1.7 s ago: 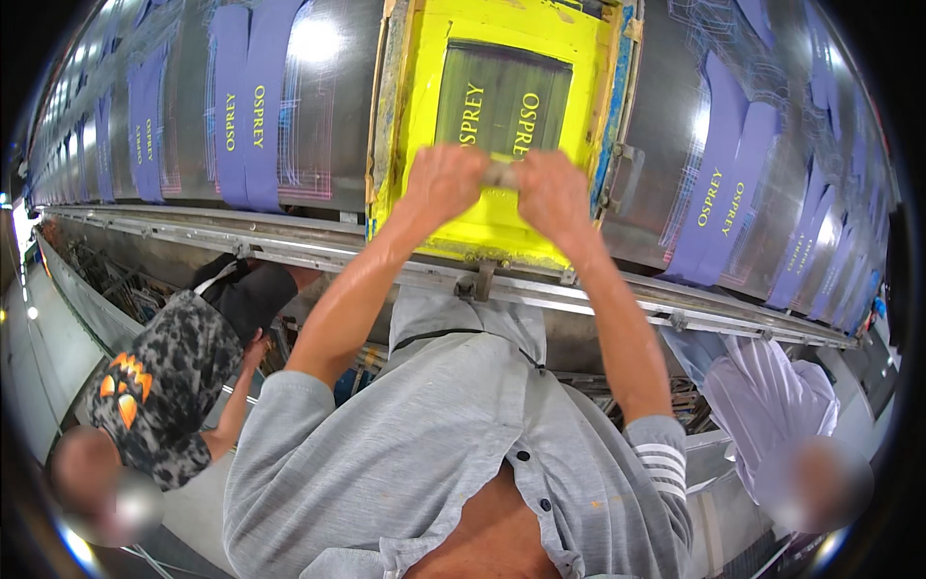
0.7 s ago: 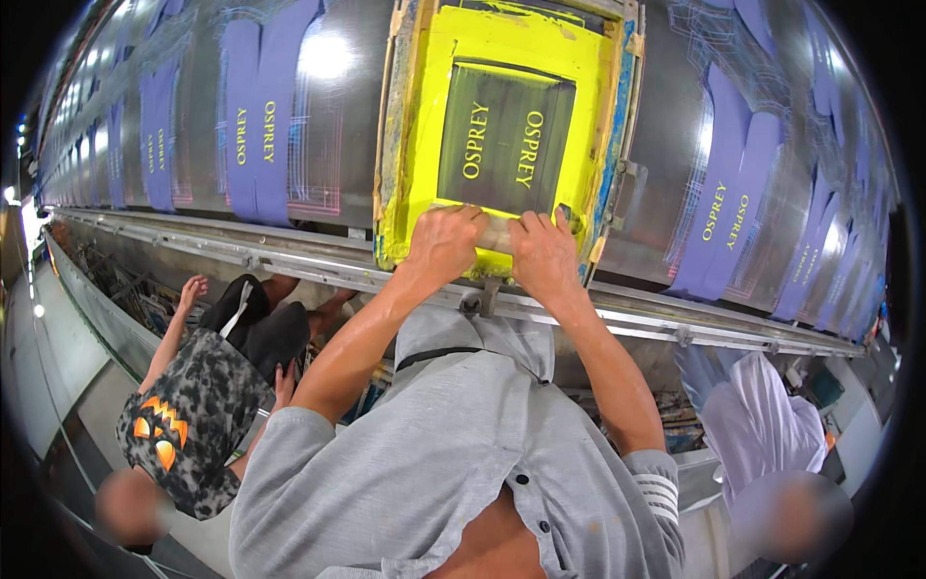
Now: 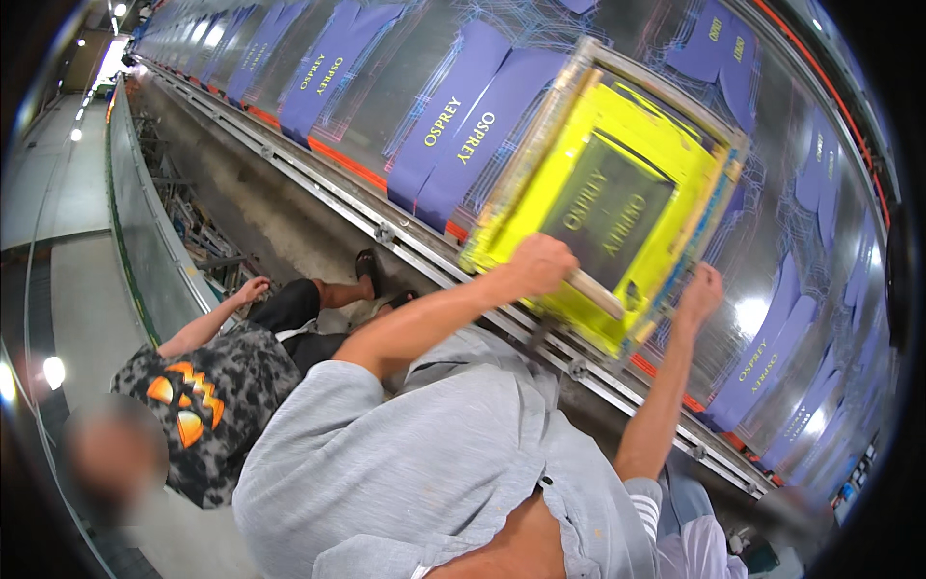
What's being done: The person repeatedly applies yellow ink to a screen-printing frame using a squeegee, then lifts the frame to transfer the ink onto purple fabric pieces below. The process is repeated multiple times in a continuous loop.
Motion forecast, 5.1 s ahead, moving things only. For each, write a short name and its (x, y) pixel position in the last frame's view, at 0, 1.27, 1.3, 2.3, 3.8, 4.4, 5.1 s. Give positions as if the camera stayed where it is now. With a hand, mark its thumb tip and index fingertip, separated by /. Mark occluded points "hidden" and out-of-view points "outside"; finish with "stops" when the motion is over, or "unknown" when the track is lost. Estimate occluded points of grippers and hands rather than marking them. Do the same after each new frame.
wooden screen-printing frame with yellow ink: (608, 200) (498, 150) (498, 150) (498, 150) (554, 155) (407, 92) (388, 84)
wooden-handled squeegee: (582, 284) (552, 129) (548, 131) (491, 213) (551, 244) (411, 202) (473, 129)
left hand: (551, 272)/(559, 272) (528, 117)/(533, 120) (522, 124)/(527, 126) (467, 202)/(484, 200) (523, 236)/(526, 234) (386, 193)/(403, 186) (448, 128)/(463, 127)
right hand: (701, 264)/(697, 263) (571, 150)/(572, 145) (566, 155)/(568, 150) (516, 226)/(515, 221) (676, 219)/(674, 221) (572, 175)/(571, 179) (511, 130)/(531, 125)

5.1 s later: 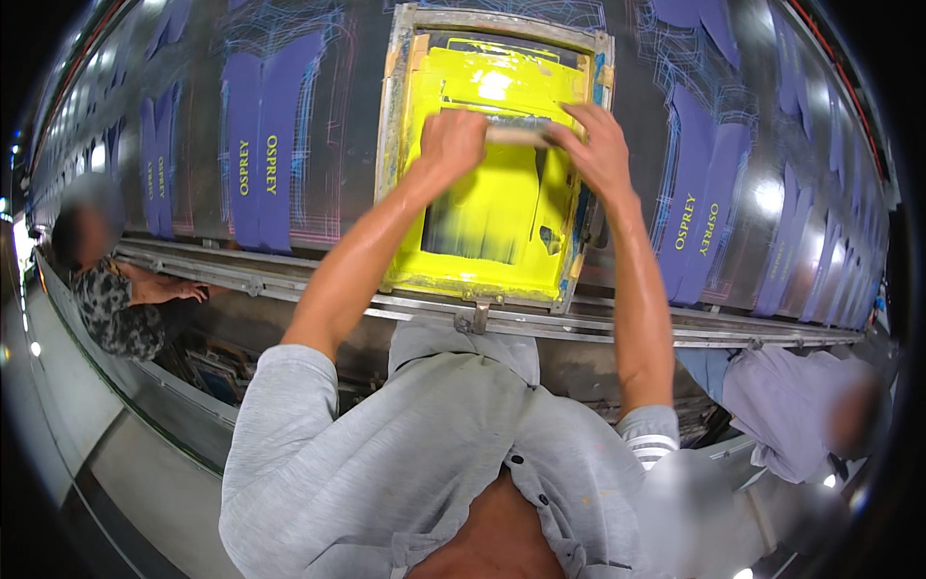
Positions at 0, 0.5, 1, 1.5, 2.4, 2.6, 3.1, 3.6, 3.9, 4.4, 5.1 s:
wooden screen-printing frame with yellow ink: (495, 162) (495, 162) (495, 162) (495, 162) (495, 162) (504, 144) (566, 181) (558, 159) (536, 147) stops
wooden-handled squeegee: (503, 135) (478, 227) (506, 104) (482, 231) (465, 228) (505, 224) (517, 236) (500, 228) (478, 241) (557, 109) (510, 199)
left hand: (470, 140)/(483, 132) (450, 221)/(465, 212) (468, 107)/(484, 101) (456, 227)/(467, 220) (446, 239)/(458, 226) (474, 225)/(482, 217) (487, 240)/(502, 226) (472, 227)/(493, 214) (454, 240)/(472, 224) (517, 107)/(529, 98) (487, 198)/(496, 193)
right hand: (556, 130)/(568, 115) (510, 226)/(506, 221) (538, 120)/(533, 116) (514, 233)/(511, 231) (508, 226)/(518, 198) (620, 149)/(630, 145) (634, 179)/(626, 189) (619, 162)/(613, 174) (611, 147)/(603, 153) (595, 114)/(604, 96) (544, 204)/(539, 201)

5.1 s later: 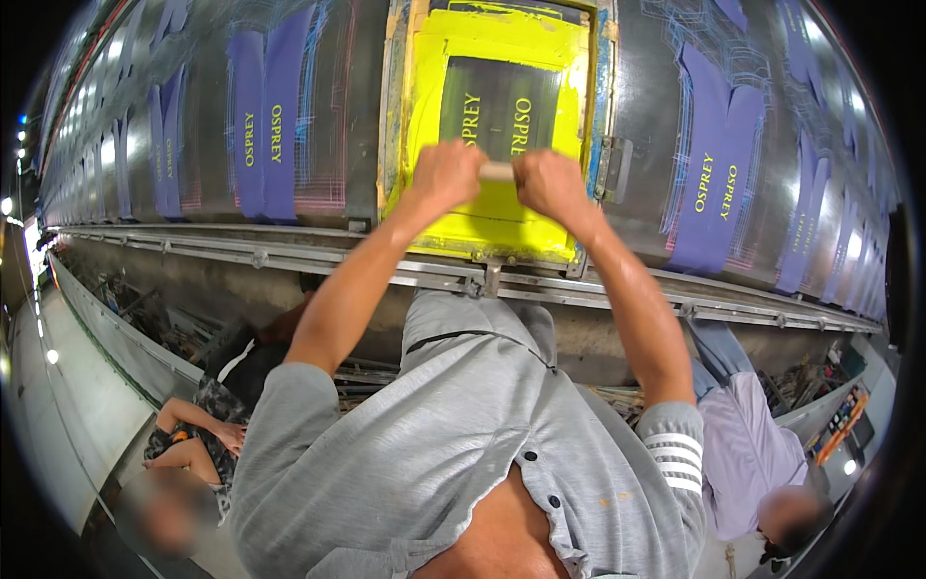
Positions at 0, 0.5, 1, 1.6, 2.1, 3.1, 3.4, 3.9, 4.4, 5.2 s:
wooden screen-printing frame with yellow ink: (498, 116) (498, 116) (498, 116) (498, 116) (567, 118) (473, 99) (470, 100) (430, 95) (405, 80) (419, 89)
wooden-handled squeegee: (495, 172) (513, 172) (534, 67) (504, 210) (575, 209) (442, 200) (407, 207) (355, 236) (335, 246) (346, 244)
left hand: (471, 172)/(481, 167) (492, 169)/(497, 167) (502, 69)/(512, 65) (482, 214)/(495, 200) (542, 210)/(545, 207) (407, 196)/(430, 184) (375, 202)/(400, 188) (345, 229)/(351, 209) (339, 246)/(332, 219) (340, 240)/(346, 215)
right hand: (530, 175)/(526, 173) (544, 178)/(541, 176) (564, 81)/(556, 79) (550, 201)/(559, 176) (694, 144)/(685, 150) (582, 120)/(575, 125) (556, 117)/(550, 123) (519, 120)/(518, 115) stops

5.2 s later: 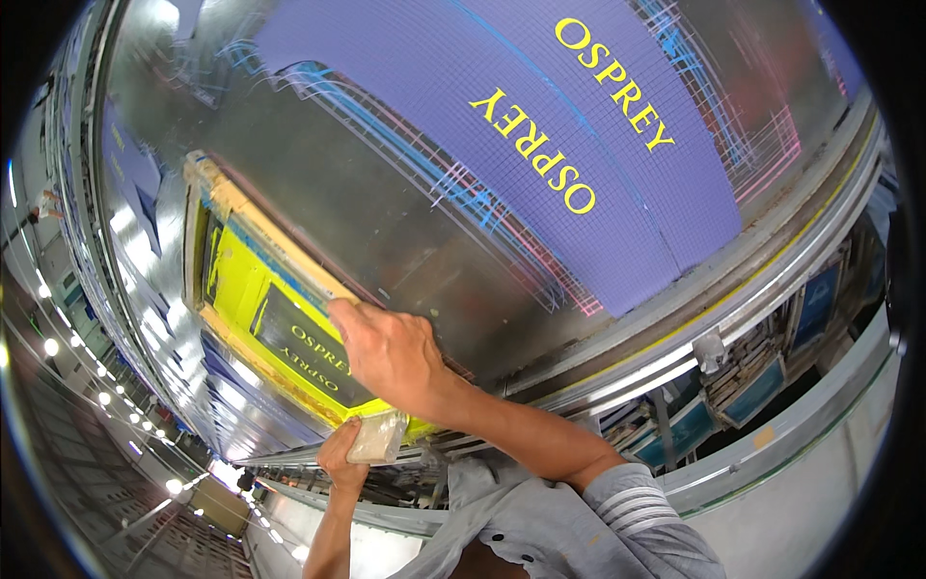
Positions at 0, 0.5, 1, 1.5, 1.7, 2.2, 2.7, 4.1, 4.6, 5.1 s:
wooden screen-printing frame with yellow ink: (297, 333) (343, 335) (329, 352) (329, 352) (329, 352) (329, 352) (329, 352) (352, 247) (329, 277) (329, 328)
wooden-handled squeegee: (372, 439) (445, 385) (346, 243) (452, 348) (421, 299) (417, 321) (357, 237) (438, 292) (425, 356) (319, 274)
left hand: (367, 438)/(357, 422) (424, 397)/(420, 378) (341, 260)/(343, 251) (435, 349)/(441, 342) (407, 313)/(409, 310) (407, 331)/(410, 322) (346, 266)/(352, 253) (425, 307)/(425, 289) (406, 368)/(407, 352) (310, 299)/(313, 284)
right hand: (350, 325)/(344, 313) (444, 206)/(446, 197) (365, 242)/(358, 213) (468, 333)/(466, 334) (442, 287)/(445, 284) (432, 309)/(430, 310) (382, 225)/(385, 224) (477, 95)/(482, 99) (427, 142)/(438, 137) (305, 252)/(298, 221)

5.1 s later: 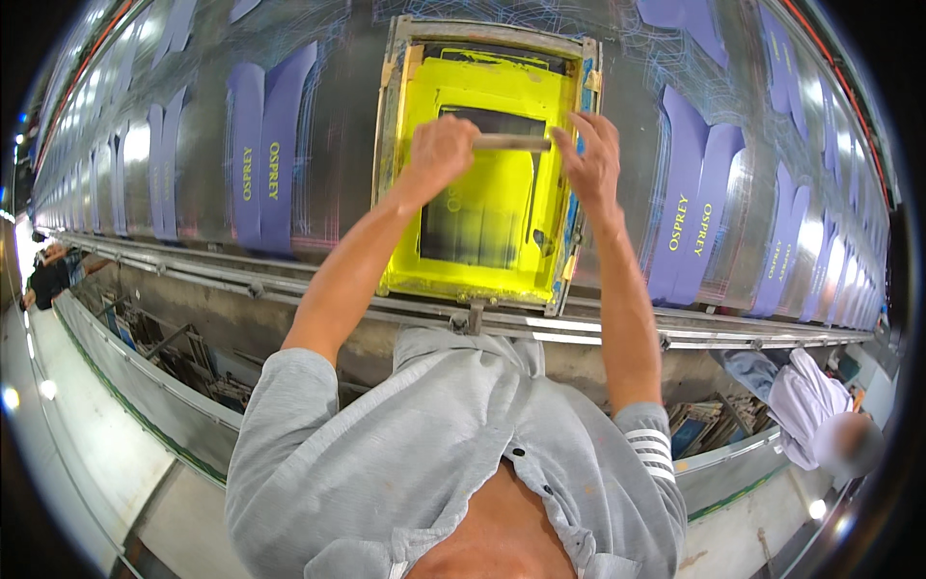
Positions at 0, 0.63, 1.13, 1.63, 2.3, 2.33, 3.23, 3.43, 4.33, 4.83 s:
wooden screen-printing frame with yellow ink: (486, 174) (486, 174) (486, 174) (486, 174) (486, 174) (486, 174) (583, 192) (611, 176) (654, 155) (647, 146)
wooden-handled squeegee: (493, 142) (493, 261) (506, 157) (509, 185) (471, 285) (464, 280) (563, 286) (585, 273) (624, 228) (622, 220)
left hand: (460, 145)/(469, 139) (470, 254)/(483, 248) (473, 164)/(483, 159) (477, 186)/(487, 181) (452, 285)/(459, 275) (446, 283)/(453, 273) (538, 285)/(556, 270) (562, 273)/(578, 259) (620, 222)/(627, 213) (620, 217)/(620, 205)
right hand: (561, 136)/(571, 121) (521, 260)/(518, 258) (532, 167)/(527, 167) (536, 193)/(532, 192) (501, 280)/(510, 260) (507, 265)/(520, 241) (669, 206)/(663, 208) (683, 198)/(676, 197) (689, 179)/(691, 180) (682, 174)/(686, 171)

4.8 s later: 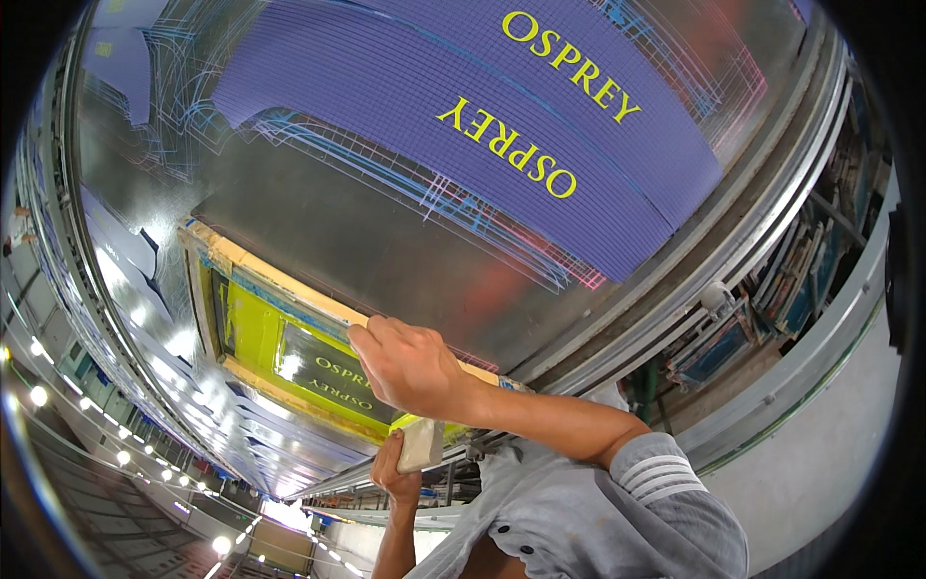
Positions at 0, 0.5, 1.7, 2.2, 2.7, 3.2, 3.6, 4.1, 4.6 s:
wooden screen-printing frame with yellow ink: (318, 359) (320, 331) (323, 267) (312, 276) (306, 285) (305, 293) (312, 345) (329, 328) (350, 480)
wooden-handled squeegee: (417, 446) (416, 428) hidden hidden hidden hidden (409, 443) (433, 438) (430, 507)
left hand: (411, 446)/(399, 432) (412, 424)/(399, 412) unknown
right hand: (366, 353)/(361, 338) (366, 325)/(356, 302) (371, 294)/(358, 262) (365, 300)/(350, 269) (359, 308)/(343, 273) (355, 314)/(337, 281) (354, 346)/(335, 315) (381, 330)/(366, 291) (410, 479)/(410, 467)

